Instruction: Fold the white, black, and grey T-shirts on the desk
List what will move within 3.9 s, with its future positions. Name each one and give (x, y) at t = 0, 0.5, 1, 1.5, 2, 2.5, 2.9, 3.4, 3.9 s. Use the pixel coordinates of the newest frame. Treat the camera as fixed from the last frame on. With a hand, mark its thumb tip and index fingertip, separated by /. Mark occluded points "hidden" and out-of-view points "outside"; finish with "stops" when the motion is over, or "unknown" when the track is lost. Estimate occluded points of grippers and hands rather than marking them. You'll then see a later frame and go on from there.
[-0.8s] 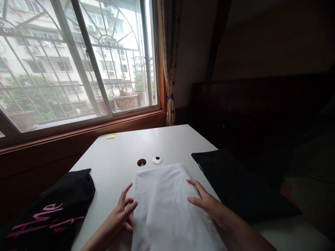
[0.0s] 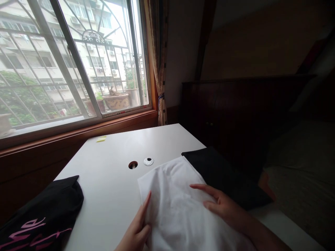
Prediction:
folded white T-shirt: (181, 206) (223, 175) (227, 175) (234, 176) (232, 182) (226, 178) stops
left hand: (148, 227)/(150, 195) (191, 172)/(183, 151) (209, 184)/(197, 169) (220, 192)/(219, 189) (213, 219)/(218, 210) (215, 246)/(221, 226) outside/(203, 244) (164, 217)/(175, 215) (164, 219)/(176, 214)
right hand: (204, 203)/(191, 186) (239, 157)/(229, 147) (248, 176)/(241, 165) (259, 175)/(253, 167) (267, 188)/(261, 182) (199, 171)/(197, 161) (192, 161)/(192, 153) (179, 161)/(175, 156) (219, 148)/(218, 148)

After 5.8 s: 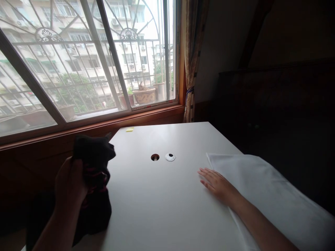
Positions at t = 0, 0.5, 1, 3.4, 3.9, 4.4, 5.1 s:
black T-shirt with pink lettering: hidden (161, 194) (162, 201) hidden (172, 243) (148, 206) (157, 169)
right hand: (202, 181)/(198, 173) (204, 178)/(199, 170) (192, 189)/(184, 176) unknown

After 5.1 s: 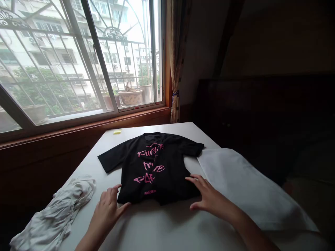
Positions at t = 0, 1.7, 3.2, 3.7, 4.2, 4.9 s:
black T-shirt with pink lettering: (152, 167) (154, 189) (149, 189) (151, 194) (153, 199) (152, 196)
left hand: (128, 201)/(122, 187) (126, 239)/(132, 218) unknown
right hand: (191, 206)/(185, 179) (200, 209)/(190, 189) (214, 190)/(209, 184) unknown

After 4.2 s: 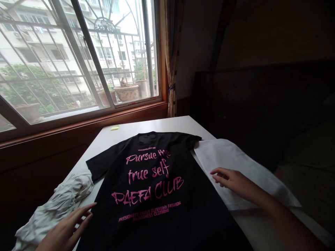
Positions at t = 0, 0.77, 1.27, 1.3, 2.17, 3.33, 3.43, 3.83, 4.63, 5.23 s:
black T-shirt with pink lettering: (151, 188) (150, 185) (148, 191) (148, 191) (148, 192) (147, 180) (146, 178) (146, 180) (146, 170) (146, 170)
left hand: (94, 213)/(99, 202) (115, 232)/(121, 211) unknown
right hand: (212, 176)/(209, 177) (188, 178)/(183, 174) (196, 159)/(195, 157) (196, 156)/(196, 153) (214, 156)/(213, 151) (190, 144)/(192, 142) (189, 139)/(190, 138) (181, 133)/(179, 130) (162, 147)/(163, 142) (172, 142)/(171, 138)

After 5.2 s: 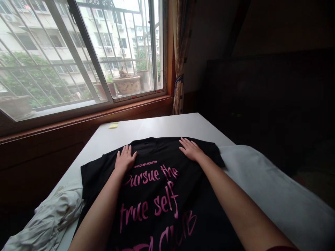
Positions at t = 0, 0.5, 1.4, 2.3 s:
right hand: (180, 147)/(179, 140) (179, 147)/(179, 140) (180, 155)/(178, 148) (176, 180)/(173, 165)

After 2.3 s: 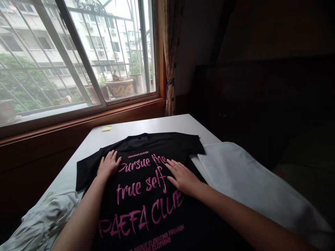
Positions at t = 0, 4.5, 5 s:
black T-shirt with pink lettering: (143, 190) (142, 236) (142, 232)
left hand: (121, 157)/(116, 152) outside (117, 174)/(114, 166)
right hand: (169, 177)/(165, 164) (231, 180)/(235, 177) (213, 164)/(212, 155)

